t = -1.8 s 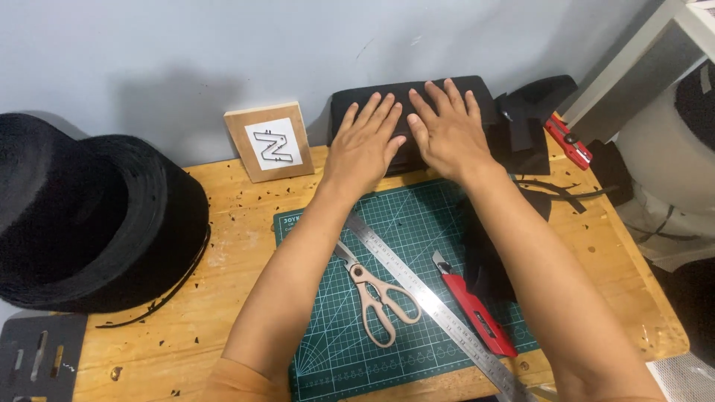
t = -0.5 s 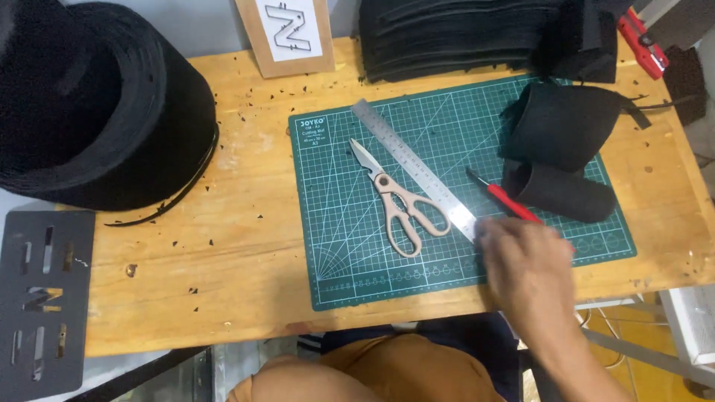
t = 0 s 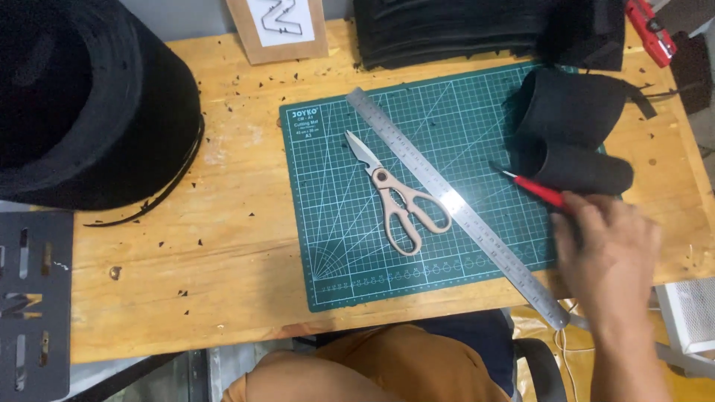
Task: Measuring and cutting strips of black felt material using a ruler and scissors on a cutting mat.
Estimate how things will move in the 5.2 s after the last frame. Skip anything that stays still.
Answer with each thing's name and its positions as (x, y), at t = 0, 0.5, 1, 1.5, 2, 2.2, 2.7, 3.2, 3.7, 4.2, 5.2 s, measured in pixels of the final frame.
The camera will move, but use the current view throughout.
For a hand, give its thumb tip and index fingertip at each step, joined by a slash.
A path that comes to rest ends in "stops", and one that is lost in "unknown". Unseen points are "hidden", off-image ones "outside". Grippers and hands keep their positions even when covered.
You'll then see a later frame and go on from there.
black felt strip: (573, 132) (570, 127) (555, 133) (573, 136) (595, 157) (587, 170) (597, 160) (564, 144) (540, 169) (505, 162) (326, 174)
beige-handled scissors: (394, 193) (394, 193) (394, 193) (395, 190) (488, 85) (516, 80) (514, 87) stops
long red utility knife: (545, 193) (657, 222) (657, 222) (657, 222) (657, 222) (657, 222) (657, 222) (584, 207) (598, 143) stops
right hand: (558, 220)/(569, 196) (599, 188)/(641, 150) (520, 191)/(517, 166) (543, 201)/(539, 185) (568, 236)/(565, 223) (546, 256)/(530, 245) (523, 246)/(509, 240) (577, 224)/(590, 200) (630, 146)/(616, 134) (505, 220)/(522, 182) (464, 194)/(483, 205)

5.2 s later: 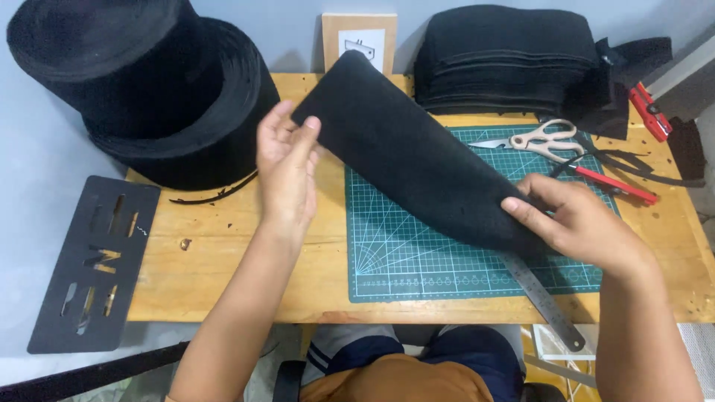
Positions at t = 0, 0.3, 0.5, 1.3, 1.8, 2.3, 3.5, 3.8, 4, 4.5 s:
black felt strip: (419, 162) (453, 151) (467, 177) (475, 173) (481, 183) (532, 209) (519, 237) (529, 233) (515, 233) (485, 238)
left hand: (315, 122)/(291, 102) (319, 138)/(298, 104) (367, 192)/(373, 167) (394, 238)/(393, 238) (362, 222)/(357, 229) (355, 221)/(353, 222) (368, 217)/(367, 213) (379, 216)/(378, 204) (382, 222)/(381, 211) (357, 299)/(359, 257)
right hand: (507, 206)/(521, 218) (508, 177)/(505, 171) (512, 168)/(518, 159) (553, 130)/(543, 115) (641, 154)/(611, 161) (706, 182)/(691, 145) (493, 261)/(496, 220) (502, 267)/(487, 219) (436, 265)/(422, 230) (423, 266)/(411, 239)

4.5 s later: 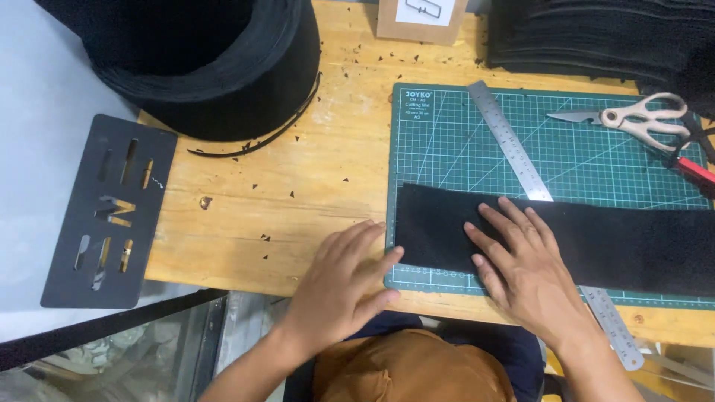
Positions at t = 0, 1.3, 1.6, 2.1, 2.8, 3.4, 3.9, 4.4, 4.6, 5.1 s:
black felt strip: (570, 245) (541, 249) (544, 250) (541, 250) (539, 249) (539, 250) (539, 249) stops
left hand: (398, 292)/(406, 245) (381, 292)/(386, 272) (381, 296)/(393, 277) (380, 296)/(391, 279) (378, 292)/(382, 277) (377, 295)/(391, 276) (376, 294)/(389, 277) (380, 283)/(388, 264) (387, 273)/(394, 241) (397, 273)/(400, 239)
right hand: (476, 260)/(466, 227) (423, 269)/(403, 238) stops

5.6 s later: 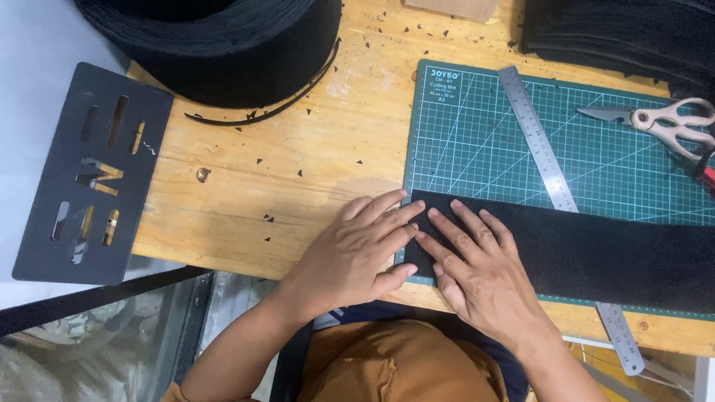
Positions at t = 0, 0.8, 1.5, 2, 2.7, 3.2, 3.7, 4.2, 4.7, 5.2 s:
left hand: (415, 267)/(415, 230) (393, 251)/(420, 219) (405, 256)/(419, 219) (407, 258)/(419, 219) (403, 257)/(414, 220) (406, 257)/(416, 219) stops
right hand: (436, 268)/(417, 234) (437, 267)/(416, 235) (436, 267)/(416, 236) (419, 271)/(417, 235) (413, 270)/(415, 235) (414, 269)/(416, 235) (413, 268)/(416, 235) (424, 260)/(418, 231) (425, 247)/(421, 215) (425, 247)/(421, 215)

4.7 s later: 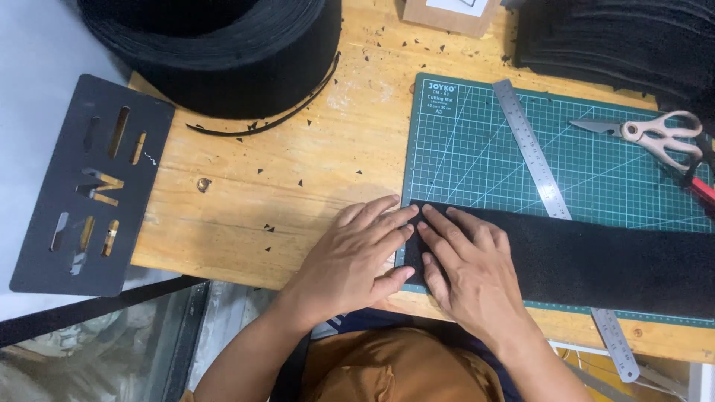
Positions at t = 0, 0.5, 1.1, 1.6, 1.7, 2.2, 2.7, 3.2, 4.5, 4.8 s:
left hand: (412, 271)/(411, 231) (408, 271)/(408, 230) (407, 271)/(408, 229) (407, 271)/(408, 229) (407, 271)/(408, 229) (405, 269)/(408, 229) (394, 257)/(408, 229) stops

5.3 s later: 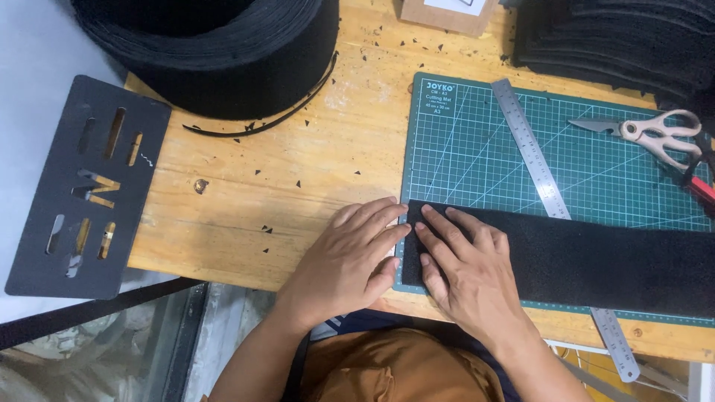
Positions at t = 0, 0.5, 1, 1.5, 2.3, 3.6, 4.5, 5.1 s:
black felt strip: (573, 264) (573, 264) (574, 264) (585, 267) (619, 268) stops
steel ruler: (556, 209) (556, 209) (556, 209) (556, 209) (547, 214) (563, 304) (714, 346) hidden
left hand: (394, 259)/(407, 230) (395, 259)/(407, 228) (405, 264)/(414, 228) (416, 274)/(413, 234) (420, 276)/(415, 230) stops
right hand: (421, 257)/(417, 226) (421, 257)/(417, 226) (422, 257)/(417, 224) (426, 264)/(425, 228) (595, 354)/(617, 330) (586, 388)/(577, 365) outside unknown

